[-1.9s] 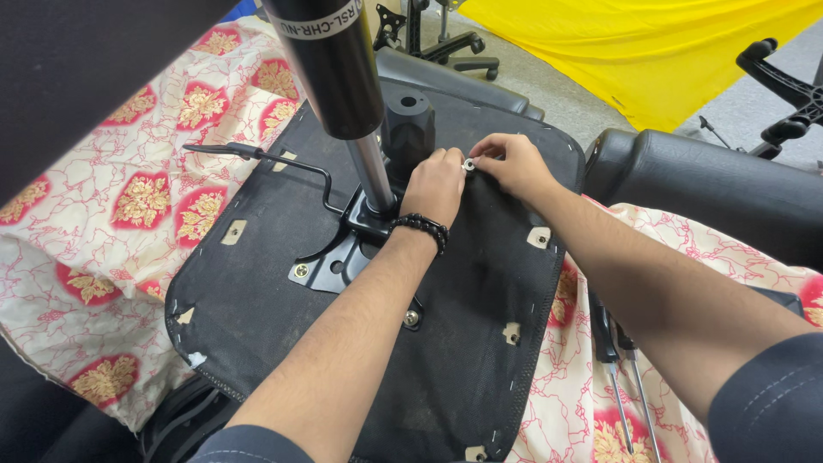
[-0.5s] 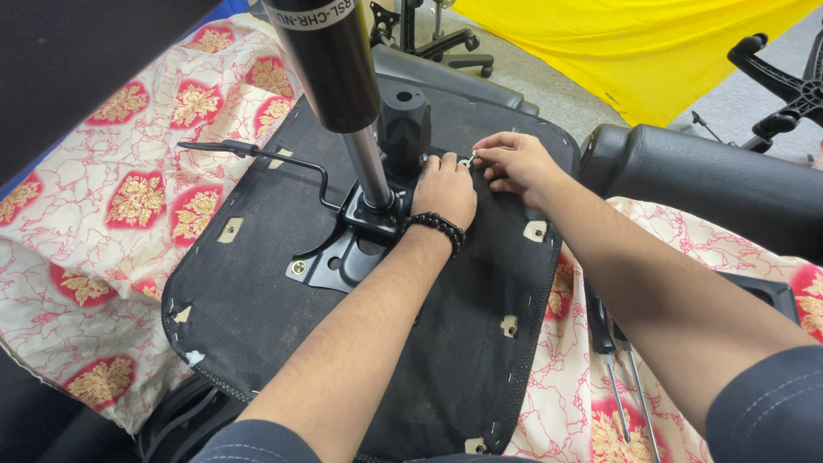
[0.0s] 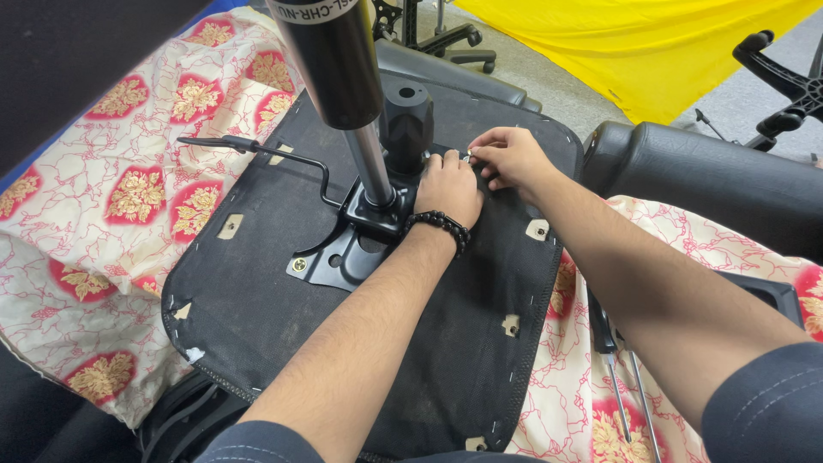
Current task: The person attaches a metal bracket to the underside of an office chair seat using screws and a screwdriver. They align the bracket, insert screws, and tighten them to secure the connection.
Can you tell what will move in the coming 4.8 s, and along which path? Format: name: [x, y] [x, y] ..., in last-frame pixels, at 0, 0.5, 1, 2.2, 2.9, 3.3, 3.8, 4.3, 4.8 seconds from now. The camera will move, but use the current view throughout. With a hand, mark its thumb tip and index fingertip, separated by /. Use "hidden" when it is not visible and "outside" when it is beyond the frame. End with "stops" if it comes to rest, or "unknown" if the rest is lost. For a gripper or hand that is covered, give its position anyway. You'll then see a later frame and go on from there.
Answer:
right hand: [475, 151]/[471, 150] [470, 150]/[468, 148] [467, 161]/[467, 150] [466, 156]/[475, 152] [463, 151]/[479, 158] [466, 149]/[482, 147] [468, 163]/[478, 160] [462, 151]/[474, 162] [537, 155]/[550, 198]

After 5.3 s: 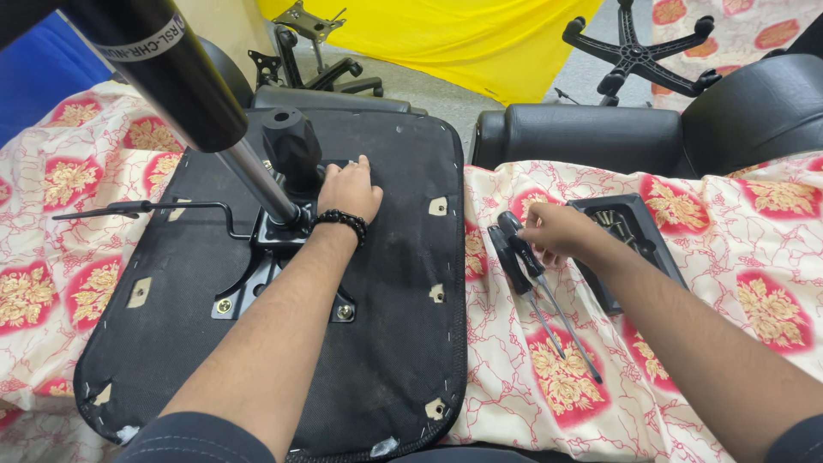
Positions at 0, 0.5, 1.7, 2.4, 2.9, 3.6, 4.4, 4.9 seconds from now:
long screwdriver with thick black handle: [539, 277] [532, 249] [455, 115] [450, 115] [443, 111] [428, 98] [397, 113] [400, 105]
left hand: [372, 187]/[360, 158] [375, 190]/[361, 157] [367, 179]/[366, 160] [368, 180]/[366, 159] [370, 181]/[367, 162] [371, 179]/[365, 158] [377, 154]/[370, 161] [378, 155]/[372, 161]
right hand: [520, 233]/[531, 234] [523, 228]/[530, 221] [481, 102]/[486, 94] [479, 102]/[479, 96] [473, 99]/[477, 86] [453, 88]/[455, 69] [405, 116]/[414, 99] [431, 102]/[450, 10]

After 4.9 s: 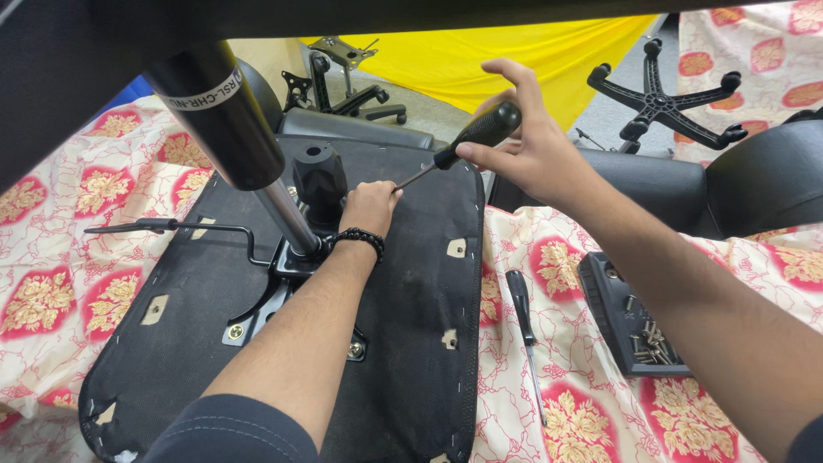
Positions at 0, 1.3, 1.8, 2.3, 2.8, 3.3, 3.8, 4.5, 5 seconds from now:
long screwdriver with thick black handle: [437, 162] [427, 138] [431, 137] [425, 141] [415, 149] [428, 142] [438, 143] [448, 147] [446, 151]
left hand: [399, 188]/[393, 193] [395, 188]/[391, 190] [394, 194]/[392, 193] [385, 200]/[382, 192] [390, 192]/[387, 191] [391, 190]/[389, 190] [386, 199]/[385, 190] stops
right hand: [464, 153]/[491, 65] [442, 106]/[468, 65] [447, 99]/[473, 79] [448, 109]/[473, 99] [438, 134]/[452, 96] [454, 128]/[462, 87] [467, 129]/[480, 98] [492, 136]/[486, 104] [478, 144]/[471, 122]

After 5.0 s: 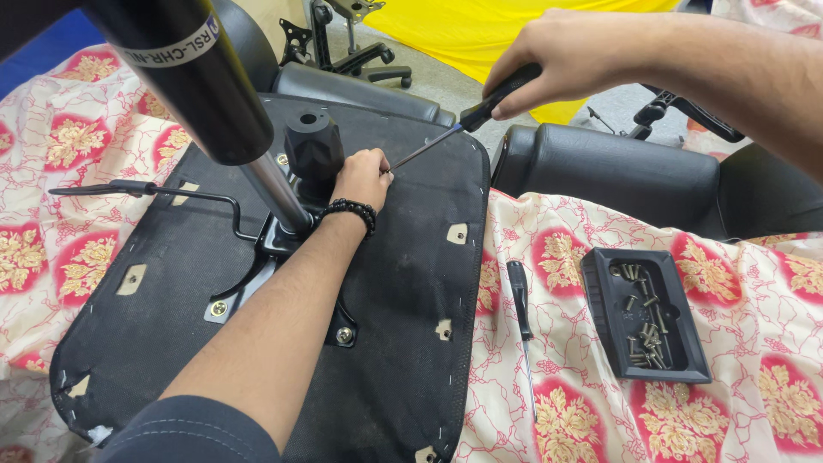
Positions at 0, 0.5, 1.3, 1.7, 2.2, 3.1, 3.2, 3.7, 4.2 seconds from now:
long screwdriver with thick black handle: [462, 126] [459, 118] [440, 114] [432, 110] [435, 106] [440, 114] [441, 114] [433, 101] [413, 109]
left hand: [388, 175]/[384, 170] [386, 175]/[382, 171] [384, 172]/[383, 167] [384, 170]/[382, 164] [383, 173]/[384, 168] [371, 200]/[362, 176] [374, 194]/[365, 174] [377, 195]/[370, 182] [385, 199]/[372, 181]
right hand: [499, 121]/[492, 95] [496, 106]/[488, 81] [453, 88]/[471, 80] [457, 108]/[471, 83] [458, 90]/[484, 86] [483, 116]/[480, 82] [478, 107]/[474, 82] [456, 98]/[456, 75] [440, 95]/[444, 75]

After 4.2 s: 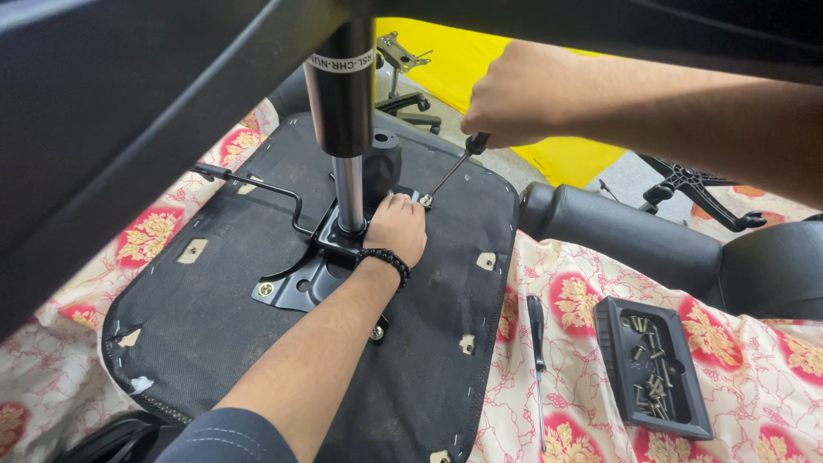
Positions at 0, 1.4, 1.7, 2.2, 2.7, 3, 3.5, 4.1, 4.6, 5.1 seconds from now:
long screwdriver with thick black handle: [471, 150] [478, 141] [478, 133] [485, 138] [493, 140] [494, 141] [495, 144] [502, 163] [494, 188] [509, 181]
right hand: [496, 143]/[502, 128] [497, 142]/[491, 124] [494, 129]/[512, 122] [505, 132]/[504, 119] [518, 145]/[521, 123] [509, 144]/[530, 128] [514, 154]/[521, 133] [520, 175]/[530, 155] [512, 205]/[540, 192] [510, 190]/[538, 186]

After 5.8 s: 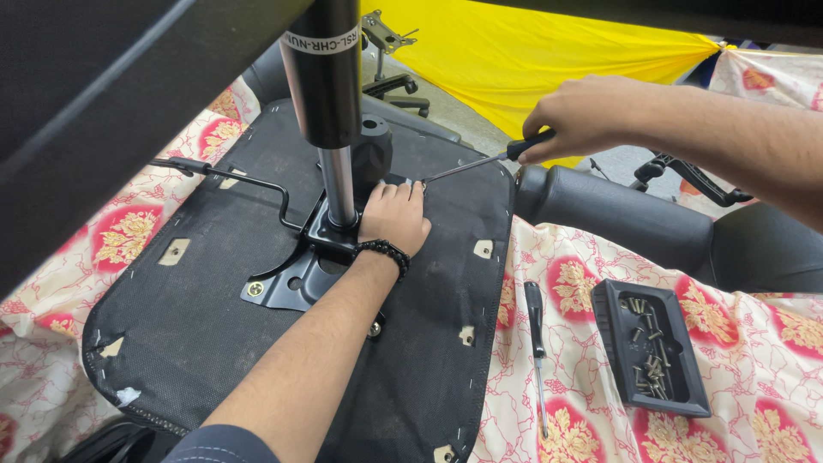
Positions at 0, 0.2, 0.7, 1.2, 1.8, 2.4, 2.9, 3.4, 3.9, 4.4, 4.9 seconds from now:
long screwdriver with thick black handle: [507, 154] [505, 152] [486, 130] [493, 136] [494, 132] [496, 141] [495, 145] [483, 138] [485, 138] [470, 138] [481, 140]
left hand: [423, 217]/[414, 181] [423, 215]/[415, 180] [434, 183]/[422, 179] [437, 178]/[424, 183] [420, 211]/[415, 201] [422, 213]/[414, 200] [424, 212]/[414, 182] [423, 191]/[412, 185] [421, 189]/[416, 185] stops
right hand: [526, 165]/[535, 143] [523, 164]/[534, 140] [501, 138]/[518, 118] [512, 145]/[525, 121] [510, 136]/[526, 110] [507, 139]/[533, 120] [505, 137]/[543, 128] [507, 143]/[517, 123] [495, 138]/[518, 126] [486, 145]/[511, 119] [510, 152]/[510, 121]

